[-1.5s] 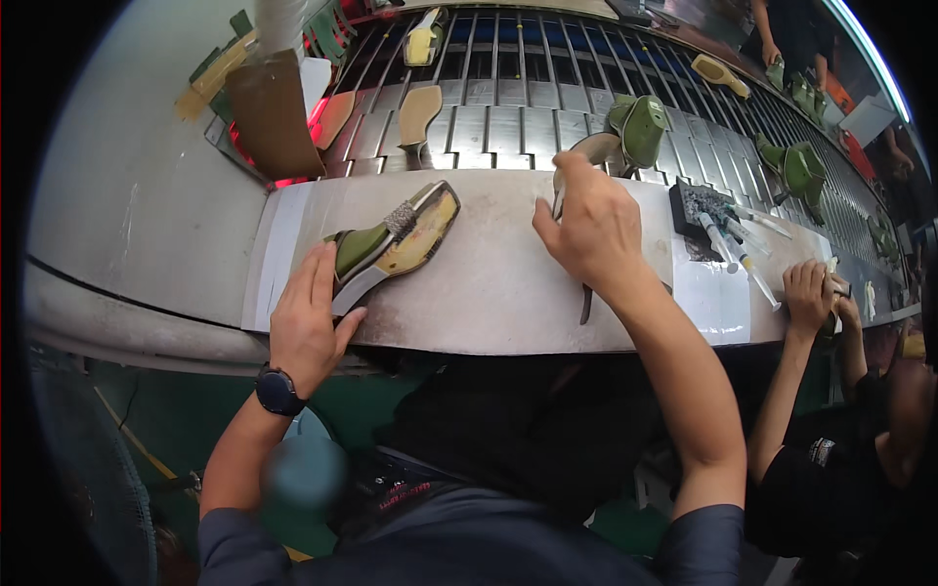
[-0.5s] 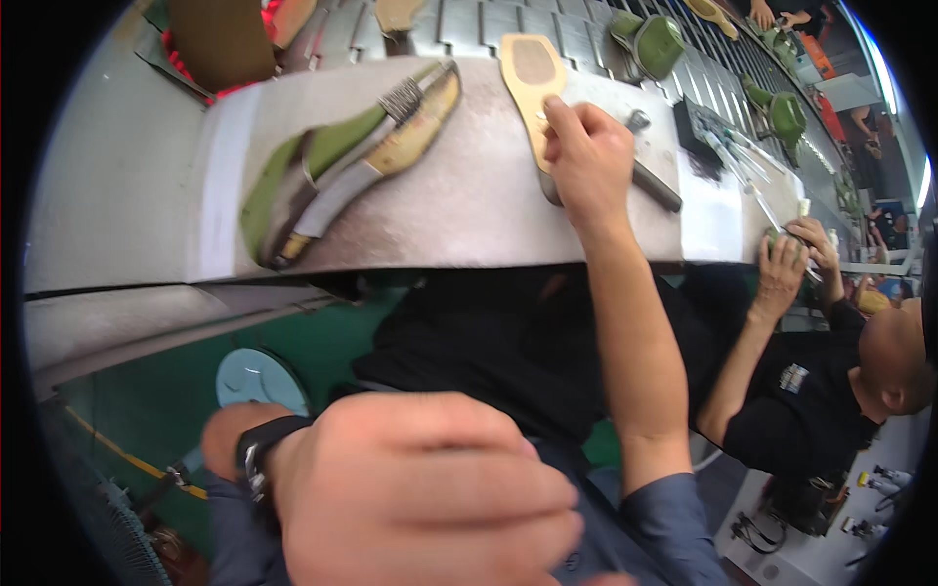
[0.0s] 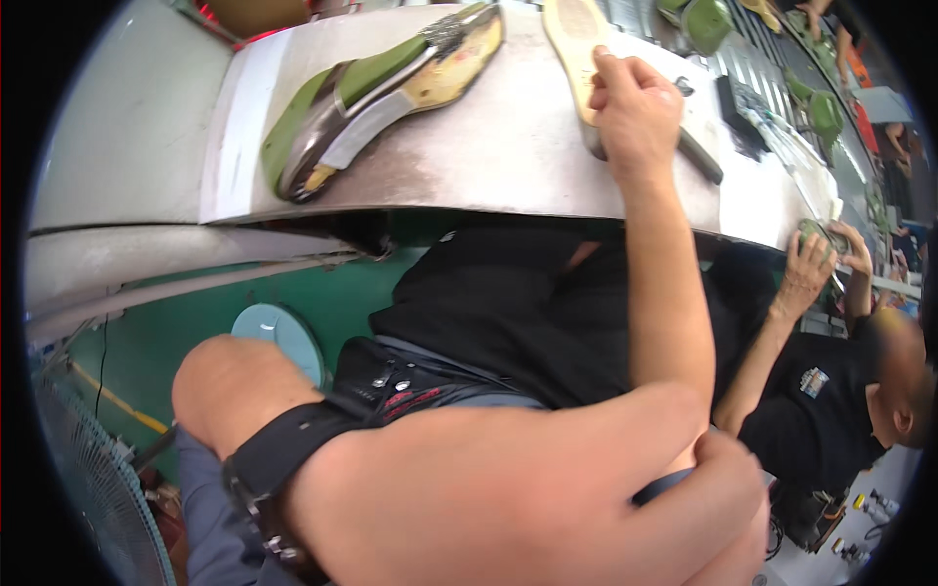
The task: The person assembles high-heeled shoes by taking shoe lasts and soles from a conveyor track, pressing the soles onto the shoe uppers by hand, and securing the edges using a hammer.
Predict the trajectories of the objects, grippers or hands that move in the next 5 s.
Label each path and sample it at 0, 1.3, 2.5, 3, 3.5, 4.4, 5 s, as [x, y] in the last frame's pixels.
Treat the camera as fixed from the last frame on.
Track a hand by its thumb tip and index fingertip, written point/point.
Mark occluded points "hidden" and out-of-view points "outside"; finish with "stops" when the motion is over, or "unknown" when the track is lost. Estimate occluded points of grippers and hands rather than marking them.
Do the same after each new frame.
green shoe last with metallic upper: [378, 97] [422, 83] [376, 32] [456, 49] [605, 24] outside [702, 6]
tan sole with metallic heel: [580, 59] [605, 62] [624, 60] [580, 271] [704, 238] [680, 164] [676, 185]
left hand: [630, 539]/[708, 540] [455, 101]/[458, 9] [345, 10]/outside [436, 38]/outside outside [815, 193]/[733, 24] [805, 209]/[735, 47]
right hand: [604, 46]/[597, 78] [592, 80]/[593, 108] [594, 118]/[614, 115] [581, 266]/[559, 257] [700, 256]/[650, 229] [675, 226]/[603, 187] [669, 248]/[594, 209]

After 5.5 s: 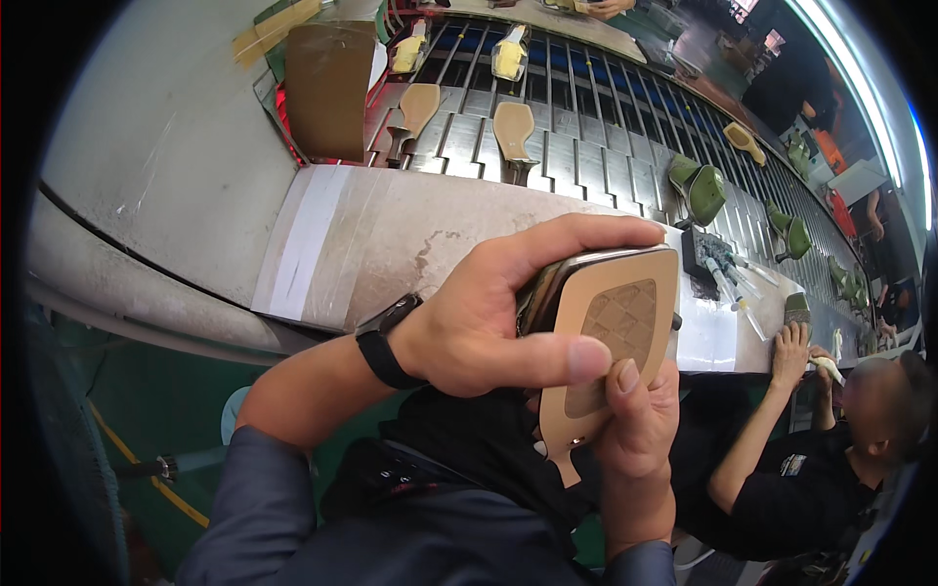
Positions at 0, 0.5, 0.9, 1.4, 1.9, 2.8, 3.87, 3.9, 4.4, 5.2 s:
green shoe last with metallic upper: [545, 293] [540, 347] [552, 321] [571, 319] [608, 295] [501, 322] [493, 312] [496, 311] [495, 295] [495, 308]
tan sole with metallic heel: [604, 344] [612, 347] [628, 319] [641, 314] [589, 378] [440, 361] [526, 326] [533, 327] [529, 315] [533, 311]
left hand: [605, 351]/[641, 221] [593, 224]/[646, 224] [603, 205]/[636, 196] [629, 235]/[645, 188] [560, 327]/[592, 282] [478, 298]/[465, 264] [537, 202]/[540, 211] [544, 207]/[547, 214] [513, 171]/[558, 232] [548, 203]/[556, 214]
right hand: [617, 359]/[577, 321] [630, 349]/[584, 327] [662, 300]/[594, 300] [666, 292]/[613, 288] [608, 393]/[581, 380] [476, 386]/[487, 402] [563, 347]/[585, 306] [562, 333]/[585, 287] [565, 288]/[559, 251] [559, 250]/[560, 219]

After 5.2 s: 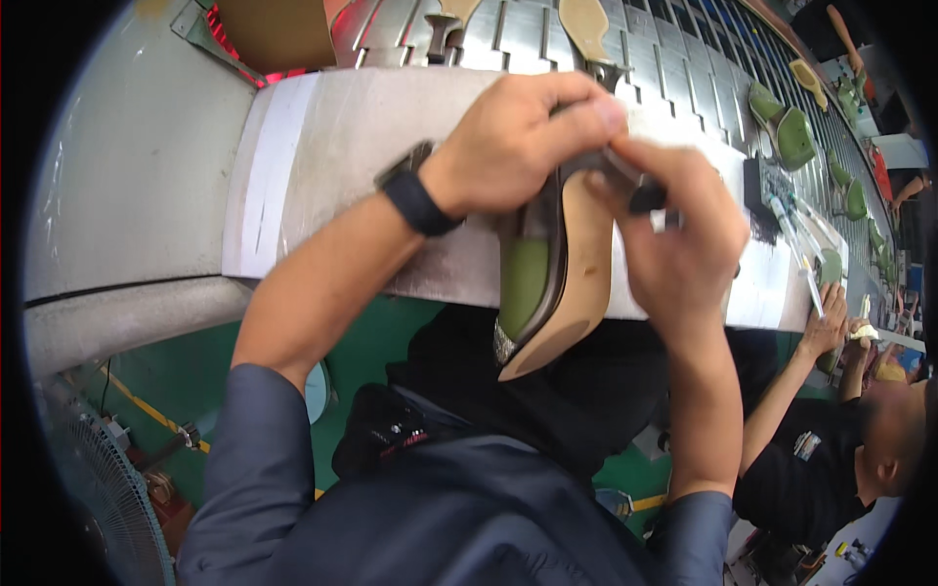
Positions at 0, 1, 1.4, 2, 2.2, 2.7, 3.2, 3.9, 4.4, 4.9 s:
green shoe last with metallic upper: [528, 256] [550, 255] [551, 257] [496, 205] [521, 215] [512, 223] [538, 212] [534, 208] [536, 202] [532, 223]
tan sole with metallic heel: [580, 264] [608, 267] [609, 267] [538, 240] [532, 268] [505, 278] [529, 272] [526, 277] [517, 284] [568, 256]
left hand: [608, 111]/[614, 126] [654, 134]/[646, 139] [643, 137]/[636, 135] [491, 283]/[452, 193] [505, 298]/[501, 219] [512, 291]/[513, 222] [525, 296]/[530, 211] [521, 295]/[533, 224] [507, 292]/[535, 222] [505, 462]/[532, 443]
right hand: [619, 179]/[627, 136] [605, 225]/[621, 231] [596, 222]/[616, 235] [552, 236]/[569, 166] [551, 263]/[560, 222] [523, 264]/[543, 251] [561, 248]/[574, 193] [557, 262]/[561, 197] [553, 260]/[568, 192] [538, 415]/[566, 330]

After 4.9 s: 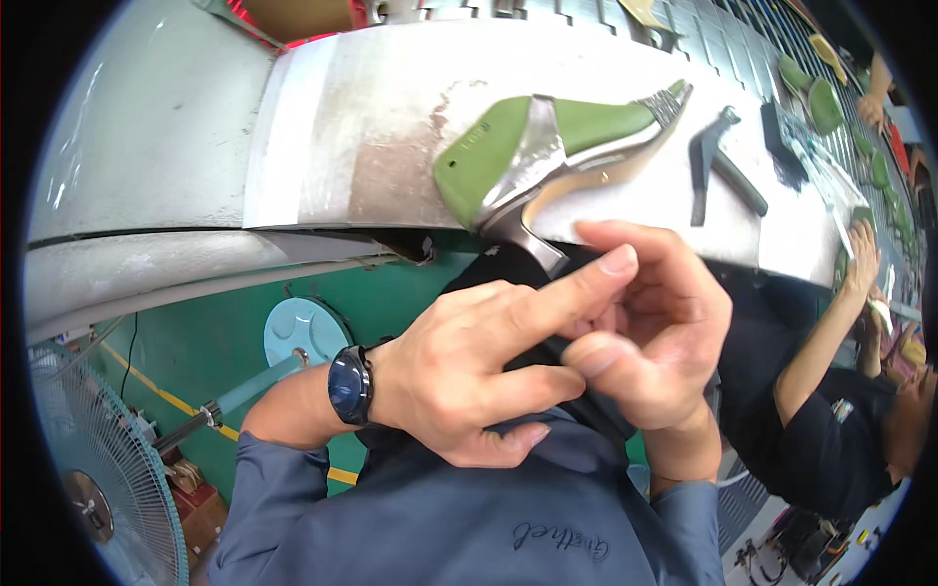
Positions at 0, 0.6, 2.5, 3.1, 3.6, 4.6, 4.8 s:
green shoe last with metallic upper: [550, 144] [550, 144] [605, 153] [614, 142] [617, 145] [629, 151] [626, 154]
tan sole with metallic heel: [583, 179] [583, 179] [625, 187] [654, 154] [656, 160] [639, 169] [637, 179]
black cobbler's hammer: [718, 161] [718, 161] [718, 151] [762, 183] [764, 116] [724, 237] [662, 279]
left hand: [531, 399]/[561, 370] [560, 439]/[588, 393] [569, 202]/[586, 108] [636, 142]/[635, 90] [649, 152]/[635, 106] [653, 105]/[639, 105] [662, 106]/[647, 101]
right hand: [567, 323]/[592, 230] [623, 314]/[596, 259] [737, 167]/[731, 120] [734, 166]/[727, 139] [738, 118]/[718, 93] [675, 217]/[704, 170] [613, 243]/[656, 202]

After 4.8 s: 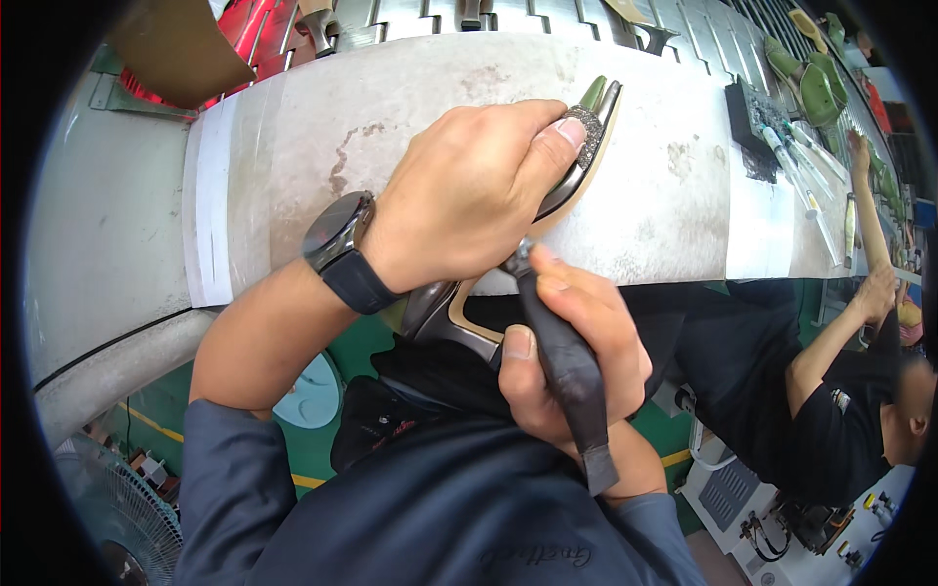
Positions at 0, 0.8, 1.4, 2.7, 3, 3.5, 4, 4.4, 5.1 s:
green shoe last with metallic upper: [535, 190] [528, 201] [536, 184] [534, 326] [391, 364] [432, 217] [433, 211] [438, 218] [443, 199]
tan sole with metallic heel: [550, 220] [524, 246] [572, 193] [692, 365] [502, 327] [501, 226] [500, 206] [509, 216] [514, 201]
black cobbler's hammer: [566, 359] [560, 367] [717, 290] [851, 434] [705, 534] [614, 350] [634, 292] [598, 425] [652, 292]
left hand: [569, 127]/[561, 115] [511, 163]/[509, 149] [562, 211]/[551, 96] [673, 343]/[841, 190] [586, 475]/[582, 529] [509, 312]/[467, 270] [496, 300]/[472, 279] [485, 286]/[475, 273] [496, 310]/[486, 300]
right hand: [514, 314]/[555, 270] [500, 357]/[516, 299] [681, 261]/[711, 210] unknown

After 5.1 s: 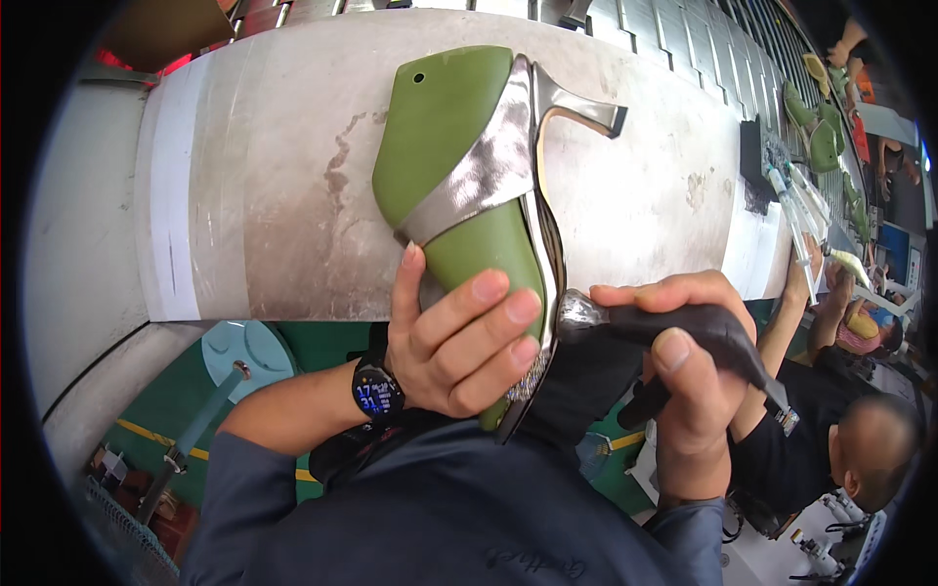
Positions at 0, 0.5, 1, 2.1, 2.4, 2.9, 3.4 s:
green shoe last with metallic upper: [472, 212] [495, 231] [470, 218] [472, 168] [340, 90] [456, 353] [459, 409]
tan sole with metallic heel: [554, 227] [578, 221] [549, 247] [518, 216] [321, 164] [548, 385] [540, 406]
black cobbler's hammer: [677, 337] [673, 202] [678, 161] [682, 292] [676, 252] stops
left hand: [520, 339]/[523, 338] [540, 380]/[543, 371] [525, 352]/[531, 349] [526, 330]/[471, 281] [159, 273]/[199, 175] [318, 384]/[365, 204] [389, 477]/[390, 373]
right hand: [656, 343]/[650, 291] [640, 199]/[630, 163] [609, 147]/[597, 133] [658, 255]/[675, 219] [571, 391]/[552, 327] [495, 437]/[518, 426] [499, 438]/[504, 464]

